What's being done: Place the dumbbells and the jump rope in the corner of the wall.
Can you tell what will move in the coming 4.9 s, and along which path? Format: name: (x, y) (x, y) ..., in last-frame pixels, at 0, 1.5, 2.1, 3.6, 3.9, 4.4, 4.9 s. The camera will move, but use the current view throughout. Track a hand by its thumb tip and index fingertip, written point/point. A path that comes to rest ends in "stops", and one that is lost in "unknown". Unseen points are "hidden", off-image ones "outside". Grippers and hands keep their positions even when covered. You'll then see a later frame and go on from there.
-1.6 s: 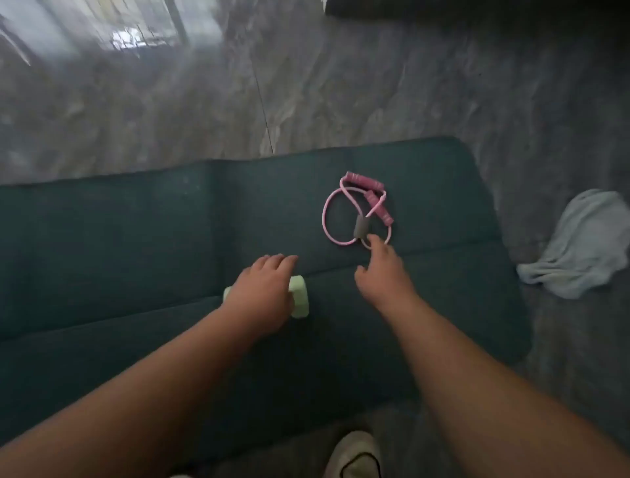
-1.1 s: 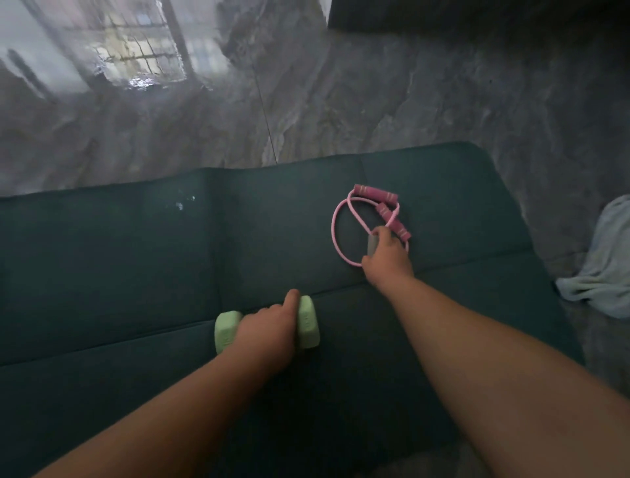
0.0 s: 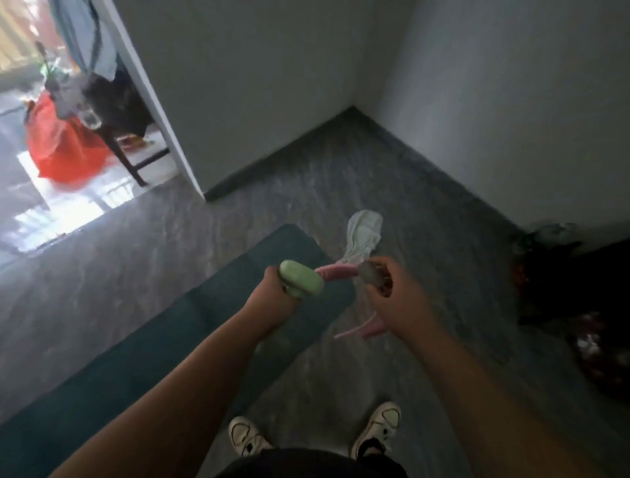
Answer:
light green dumbbell: (289, 301) (472, 93) (464, 47) (407, 150) (409, 154) stops
pink jump rope: (359, 291) (561, 92) (512, 61) (430, 165) (430, 159) (426, 178) (427, 177)
left hand: (301, 295)/(285, 272) (476, 99)/(470, 82) (468, 52)/(461, 39) (409, 153)/(417, 151) (411, 158)/(419, 156) (412, 158)/(421, 156) (410, 163)/(421, 159)
right hand: (370, 289)/(368, 264) (561, 99)/(571, 80) (515, 63)/(520, 53) (435, 166)/(435, 162) (437, 158)/(438, 154) (435, 182)/(434, 179) (436, 182)/(440, 176)

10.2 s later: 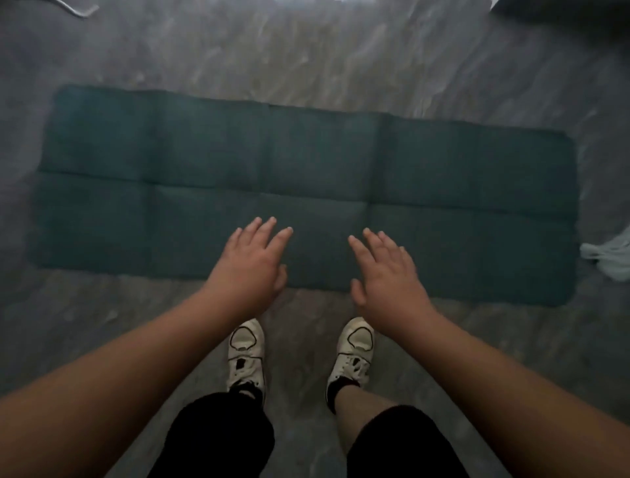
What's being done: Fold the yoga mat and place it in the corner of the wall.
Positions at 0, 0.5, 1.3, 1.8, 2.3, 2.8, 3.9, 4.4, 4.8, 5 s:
green yoga mat: (310, 197) (310, 197) (313, 199) (314, 181) (321, 164) (324, 154) (319, 155) (314, 175) (296, 187) (294, 188)
left hand: (282, 269)/(285, 228) (284, 264)/(294, 242) (302, 283)/(306, 254) (296, 207)/(289, 200) (300, 175)/(305, 152) (303, 179)/(306, 153) (283, 198)/(289, 171) (259, 210)/(280, 189) (241, 228)/(260, 207) (241, 230)/(260, 209)
right hand: (354, 280)/(355, 235) (328, 280)/(318, 256) (342, 272)/(329, 260) (349, 211)/(339, 196) (347, 195)/(337, 168) (338, 205)/(332, 179) (350, 192)/(337, 176) (349, 225)/(335, 203) (347, 227)/(331, 206) (348, 227)/(330, 207)

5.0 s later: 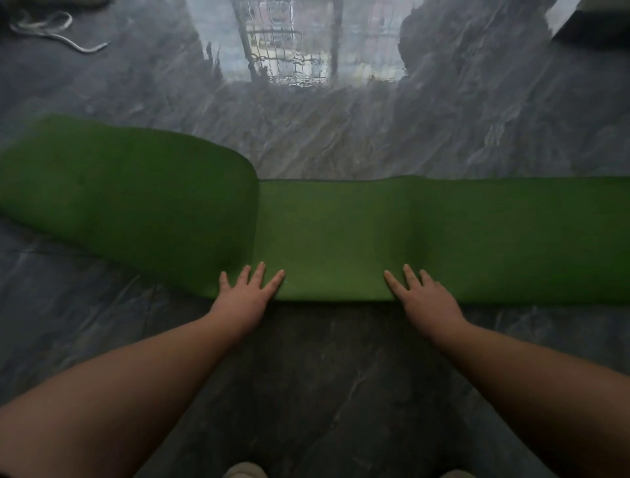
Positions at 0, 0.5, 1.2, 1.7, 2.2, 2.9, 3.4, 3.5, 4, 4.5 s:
green yoga mat: (330, 239) (349, 239) (441, 242) (453, 239) (454, 242) (399, 246) (359, 243) (358, 243) (365, 240) (352, 241)
left hand: (249, 298)/(281, 266) (354, 291)/(386, 253) (471, 310)/(494, 278) (470, 308)/(488, 280) (460, 314)/(485, 282) (432, 316)/(437, 277) (441, 291)/(423, 286) (444, 285)/(427, 287) (445, 289)/(448, 275) (421, 298)/(417, 289)
right hand: (419, 297)/(388, 265) (449, 297)/(439, 255) (576, 310)/(597, 296) (618, 299)/(628, 292) outside (546, 323)/(544, 280) (445, 311)/(449, 272) (449, 311)/(455, 273) (467, 310)/(468, 272) (443, 320)/(443, 284)

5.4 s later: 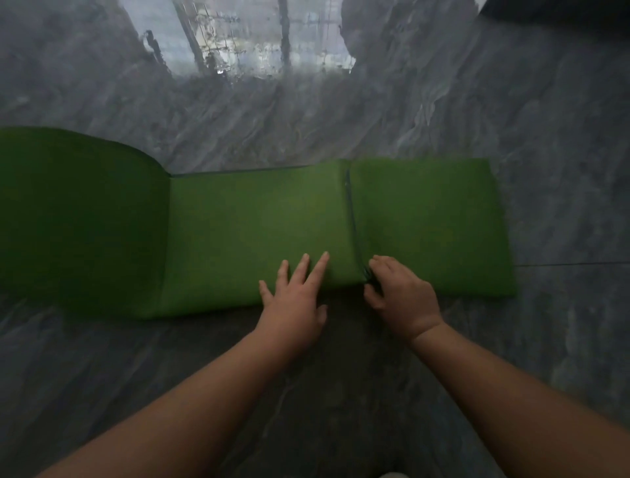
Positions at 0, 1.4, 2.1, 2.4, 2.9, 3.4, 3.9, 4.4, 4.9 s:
green yoga mat: (261, 235) (467, 237) (282, 206) (237, 239) (235, 240) (232, 240) (234, 242) (241, 244) (256, 226)
left hand: (322, 301)/(325, 249) (596, 309)/outside (272, 208)/(292, 214) (234, 278)/(219, 252) (254, 292)/(242, 242) (289, 286)/(283, 252) (259, 313)/(259, 273) (213, 313)/(220, 254) (208, 291)/(206, 237)
right hand: (366, 290)/(372, 269) outside (328, 290)/(321, 223) (285, 336)/(264, 282) (329, 317)/(328, 281) (363, 286)/(371, 251) (316, 328)/(300, 291) (260, 307)/(235, 267) (279, 272)/(271, 230)

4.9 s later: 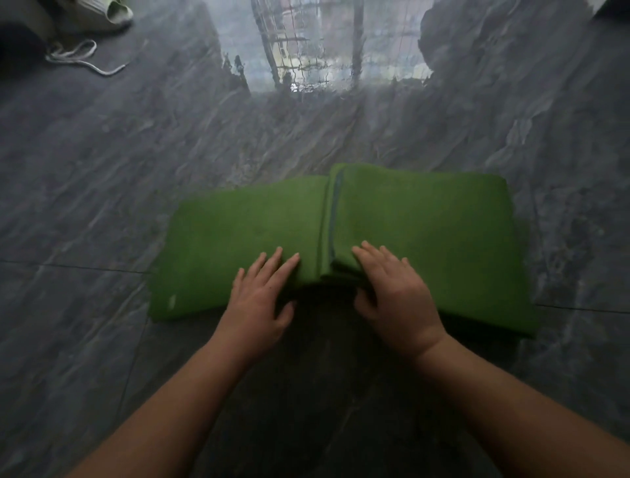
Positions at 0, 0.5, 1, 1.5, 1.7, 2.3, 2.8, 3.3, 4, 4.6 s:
green yoga mat: (340, 246) (428, 183) (497, 201) (491, 87) (439, 145) (414, 267) stops
left hand: (290, 303)/(293, 253) (428, 230)/(421, 199) (469, 210)/(477, 189) (362, 6)/(414, 63) (292, 139)/(353, 180) (321, 282)/(315, 287) (331, 277)/(311, 265) (320, 268)/(323, 261) (311, 277)/(308, 281) (307, 264)/(303, 264)
right hand: (360, 294)/(354, 251) (470, 242)/(499, 190) (522, 265)/(617, 226) (559, 208)/outside (495, 253)/(510, 207) (464, 386)/(434, 360) (452, 339)/(476, 330) (449, 334)/(496, 322) (467, 341)/(490, 338) (469, 347)/(466, 333)

